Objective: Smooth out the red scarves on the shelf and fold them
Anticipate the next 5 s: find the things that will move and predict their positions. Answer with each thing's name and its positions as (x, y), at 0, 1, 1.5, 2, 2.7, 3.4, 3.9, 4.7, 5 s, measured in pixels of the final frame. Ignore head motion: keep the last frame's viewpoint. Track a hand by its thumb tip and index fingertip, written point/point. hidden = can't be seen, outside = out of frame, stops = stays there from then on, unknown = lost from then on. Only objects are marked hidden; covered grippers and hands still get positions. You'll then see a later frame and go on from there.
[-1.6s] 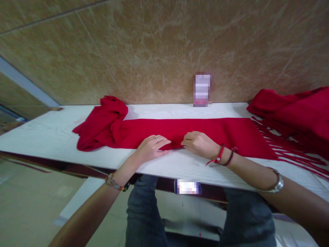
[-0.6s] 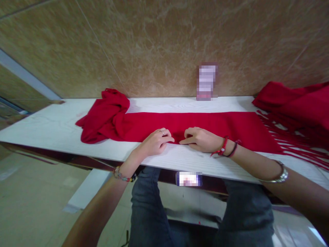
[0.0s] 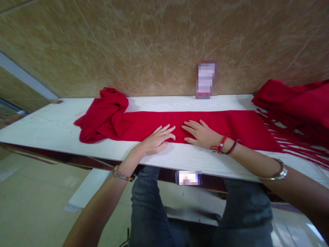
long red fringed scarf: (170, 122) (167, 127) (168, 127) (174, 126) (175, 126) (173, 127) (171, 128) (170, 131) (170, 131)
left hand: (166, 143)/(174, 142) (146, 137)/(148, 128) (154, 119)/(152, 111) (170, 119)/(167, 113) (169, 119)/(167, 113) (167, 119)/(166, 113) (174, 116)/(172, 110) (183, 120)/(183, 112) (182, 119)/(182, 112)
right hand: (184, 139)/(181, 127) (184, 141)/(181, 127) (186, 132)/(185, 120) (187, 131)/(187, 118) (197, 124)/(199, 115) (189, 137)/(184, 123) (198, 140)/(186, 137) (198, 136)/(184, 134) (201, 135)/(186, 134)

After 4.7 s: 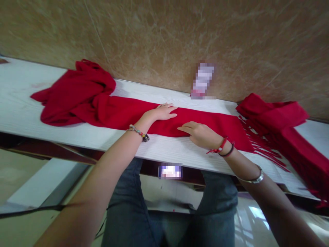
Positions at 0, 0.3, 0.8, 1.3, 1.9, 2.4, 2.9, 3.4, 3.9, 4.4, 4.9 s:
left hand: (176, 115)/(177, 108) (175, 115)/(176, 108) (177, 116)/(176, 107) (178, 115)/(176, 107) (144, 99)/(157, 95) (143, 98)/(156, 95) (165, 103)/(166, 103) (178, 118)/(181, 113) (179, 114)/(179, 110) (142, 98)/(154, 95) (157, 89)/(162, 90)
right hand: (191, 133)/(177, 130) (193, 132)/(178, 129) (189, 130)/(186, 132) (188, 133)/(188, 136) (187, 135)/(186, 138) (186, 135)/(187, 138) (185, 134)/(185, 137) (187, 138)/(184, 141) (180, 136)/(180, 120) (183, 136)/(181, 124) (183, 134)/(181, 121)

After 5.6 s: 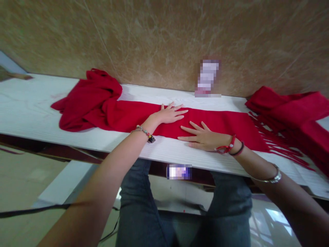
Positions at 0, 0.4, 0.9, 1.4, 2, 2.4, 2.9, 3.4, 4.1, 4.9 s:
long red fringed scarf: (164, 127) (164, 124) (166, 123) (170, 122) (170, 121) (177, 115) (173, 117) (176, 119) (172, 120) (168, 118)
left hand: (183, 118)/(188, 112) (182, 113)/(184, 109) (183, 109)/(184, 109) (184, 108)/(186, 108) (184, 107)/(186, 107) (200, 90)/(202, 88) (250, 90)/(254, 90) (243, 105)/(251, 104) (248, 110)/(255, 106) (200, 129)/(199, 130)
right hand: (187, 147)/(177, 139) (187, 141)/(181, 131) (184, 136)/(183, 137) (187, 137)/(186, 140) (180, 135)/(179, 137) (202, 123)/(196, 122) (272, 128)/(261, 123) (265, 140)/(253, 133) (263, 143)/(251, 136) (263, 143)/(252, 137)

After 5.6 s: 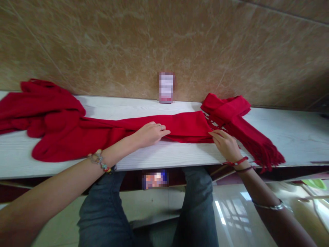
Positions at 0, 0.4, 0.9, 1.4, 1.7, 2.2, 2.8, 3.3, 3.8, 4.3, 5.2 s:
long red fringed scarf: (131, 127) (131, 128) (132, 131) (132, 133) (134, 134) (135, 134) (135, 133) (138, 133) (131, 136) (131, 134) (131, 130)
left hand: (160, 134)/(169, 132) (153, 139)/(164, 143) (189, 126)/(188, 119) (193, 133)/(185, 120) (193, 134)/(185, 120) (192, 132)/(183, 120) (184, 131)/(181, 122) (130, 135)/(136, 124) (52, 106)/(22, 98) (40, 104)/(32, 93) unknown
right hand: (214, 137)/(208, 133) (214, 140)/(207, 139) (197, 118)/(194, 113) unknown

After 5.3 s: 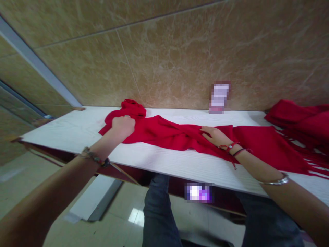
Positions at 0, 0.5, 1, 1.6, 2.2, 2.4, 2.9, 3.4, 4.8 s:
long red fringed scarf: (182, 136) (183, 134) (185, 136) (192, 134) (191, 135) (190, 135) (193, 134) (193, 138) (192, 138)
left hand: (132, 125)/(132, 126) (166, 117)/(170, 119) (163, 137)/(170, 125) (174, 132)/(177, 124) (169, 142)/(177, 136) (183, 127)/(186, 118) (194, 121)/(193, 121) (194, 128)/(196, 129) (195, 124)/(196, 121)
right hand: (203, 134)/(198, 131) (203, 133)/(198, 130) (211, 130)/(206, 123) (229, 135)/(224, 128) (230, 135)/(225, 129) stops

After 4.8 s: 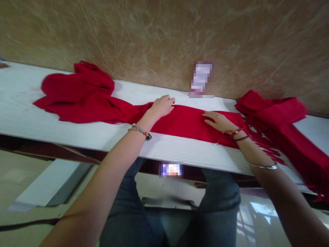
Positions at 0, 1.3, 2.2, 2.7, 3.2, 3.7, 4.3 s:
long red fringed scarf: (167, 121) (167, 118) (163, 118) (163, 117) (163, 114) stops
left hand: (172, 106)/(173, 104) (163, 99)/(168, 96) (186, 125)/(189, 117) (186, 131)/(186, 124) (184, 128)/(189, 122) (183, 125)/(185, 124) (183, 132)/(186, 131)
right hand: (205, 121)/(201, 116) (205, 121)/(200, 116) (199, 142)/(191, 132) (206, 132)/(195, 128) (204, 123)/(200, 123) (202, 124)/(201, 126) (200, 132)/(198, 134)

